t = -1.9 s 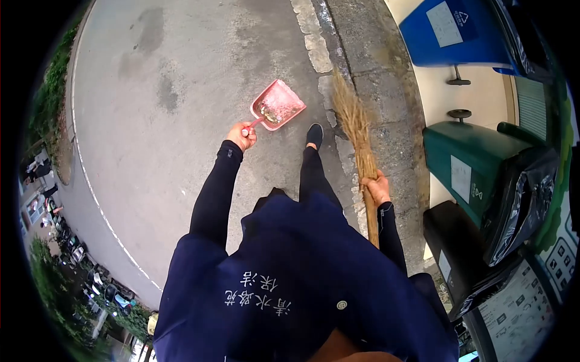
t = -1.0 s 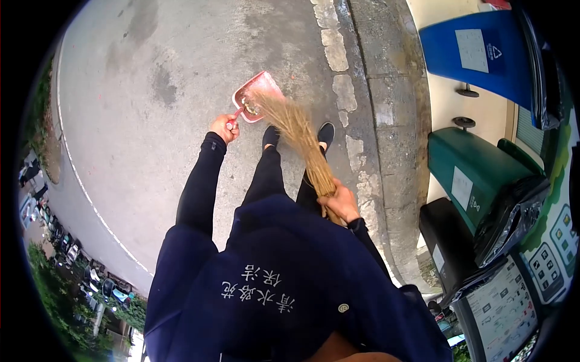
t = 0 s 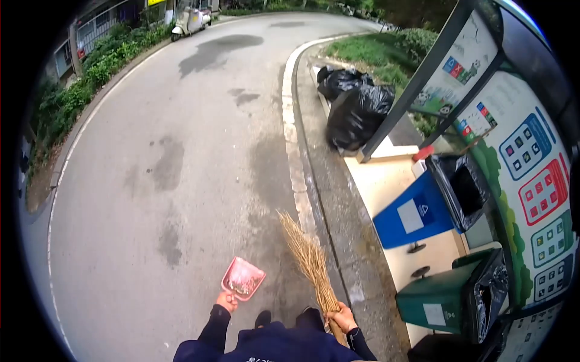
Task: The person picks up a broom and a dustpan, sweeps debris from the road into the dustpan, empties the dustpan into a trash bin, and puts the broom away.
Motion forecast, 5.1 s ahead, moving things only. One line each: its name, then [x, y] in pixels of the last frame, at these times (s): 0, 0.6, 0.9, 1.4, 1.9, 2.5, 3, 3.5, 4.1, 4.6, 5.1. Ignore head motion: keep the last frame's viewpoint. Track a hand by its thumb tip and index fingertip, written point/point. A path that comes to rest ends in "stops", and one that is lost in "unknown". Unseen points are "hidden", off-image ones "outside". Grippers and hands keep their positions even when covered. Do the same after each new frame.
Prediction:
pink long-handled dustpan: [243, 279] [243, 202] [232, 165] [211, 156] [204, 151] [222, 146] [323, 124] [372, 141] [391, 129] [411, 132] [413, 135]
straw broom with bamboo handle: [322, 285] [329, 183] [294, 152] [269, 144] [247, 124] [268, 135] [346, 204] [362, 188] [405, 141] [418, 137] [425, 141]
left hand: [231, 291]/[228, 293] [224, 221]/[219, 227] [222, 183]/[218, 186] [195, 164]/[192, 164] [187, 161]/[185, 162] [209, 153]/[206, 151] [286, 121]/[287, 126] [350, 125]/[349, 131] [378, 125]/[376, 125] [399, 125]/[399, 127] [403, 128]/[402, 126]
right hand: [327, 314]/[331, 304] [333, 203]/[335, 201] [305, 169]/[304, 165] [274, 153]/[275, 152] [253, 130]/[257, 130] [268, 145]/[275, 145] [325, 214]/[335, 217] [346, 192]/[350, 197] [396, 143]/[401, 147] [414, 140]/[418, 142] [421, 140]/[426, 145]

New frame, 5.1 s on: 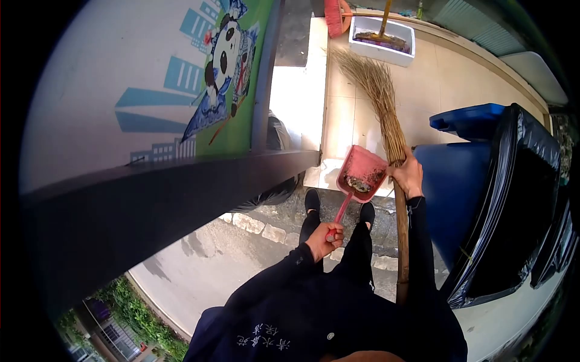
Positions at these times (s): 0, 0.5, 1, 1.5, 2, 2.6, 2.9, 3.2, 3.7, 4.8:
pink long-handled dustpan: [362, 174] [351, 142] [346, 133] [346, 134] [347, 138] [339, 139] [339, 151] [335, 155] [334, 190] [320, 210]
straw broom with bamboo handle: [391, 134] [398, 123] [398, 119] [397, 123] [415, 128] [399, 181] [390, 168] [396, 207] [403, 200] [385, 252]
left hand: [342, 225]/[338, 228] [345, 175]/[342, 180] [343, 157]/[349, 153] [344, 153]/[349, 152] [343, 153]/[346, 154] [344, 155]/[341, 155] [343, 162]/[341, 165] [341, 177]/[339, 181] [333, 220]/[333, 222] [312, 242]/[311, 245]
right hand: [389, 166]/[403, 143] [396, 152]/[406, 132] [397, 145]/[407, 129] [396, 150]/[404, 133] [413, 157]/[420, 149] [400, 229]/[414, 202] [394, 197]/[398, 185] [399, 268]/[413, 238] [400, 234]/[409, 222] [390, 303]/[402, 276]

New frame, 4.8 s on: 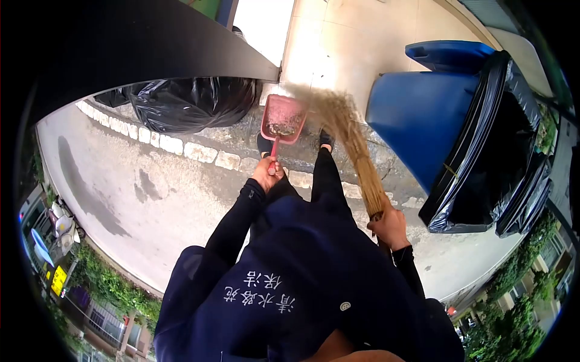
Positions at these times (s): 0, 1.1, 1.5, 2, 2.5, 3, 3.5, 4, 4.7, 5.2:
pink long-handled dustpan: [284, 119] [265, 142] [256, 146] [249, 146] [318, 116] outside [509, 131] [515, 157] outside [340, 6]
straw broom with bamboo handle: [362, 163] [349, 154] [320, 196] [300, 216] [348, 216] [381, 175] [389, 168] [390, 154] [378, 140] [371, 131]
left hand: [275, 157]/[274, 160] [248, 185]/[249, 189] [232, 191]/[233, 193] [232, 194]/[233, 196] [267, 238]/[275, 239] [405, 296]/[407, 248] [398, 273]/[445, 236] [419, 225]/[465, 195] [416, 31]/[414, 22] outside
right hand: [372, 221]/[381, 191] [352, 197]/[358, 181] [324, 253]/[330, 229] [308, 261]/[310, 242] [336, 258]/[343, 250] [385, 222]/[388, 209] [395, 206]/[397, 192] [391, 192]/[397, 177] [380, 179]/[385, 168] [374, 173]/[376, 165]

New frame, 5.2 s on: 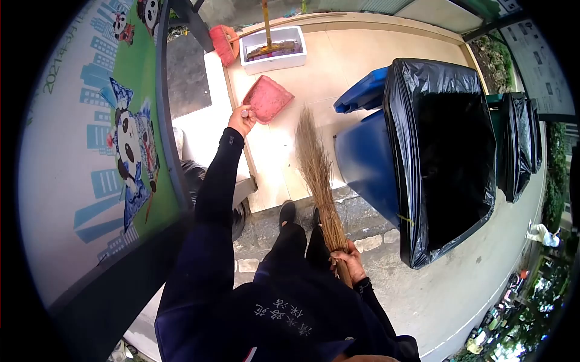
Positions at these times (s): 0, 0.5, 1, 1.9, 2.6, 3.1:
straw broom with bamboo handle: [328, 213] [312, 164] [311, 157] [329, 167] hidden hidden
left hand: [248, 105]/[244, 109] [259, 145]/[262, 140] [363, 210]/[370, 213] [248, 151]/[281, 123] [471, 273]/[470, 269] [525, 264]/[525, 263]
right hand: [335, 253]/[338, 243] [329, 190]/[320, 192] [273, 143]/[278, 135] [404, 299]/[406, 291] [502, 297]/[505, 289] [456, 304]/[453, 304]

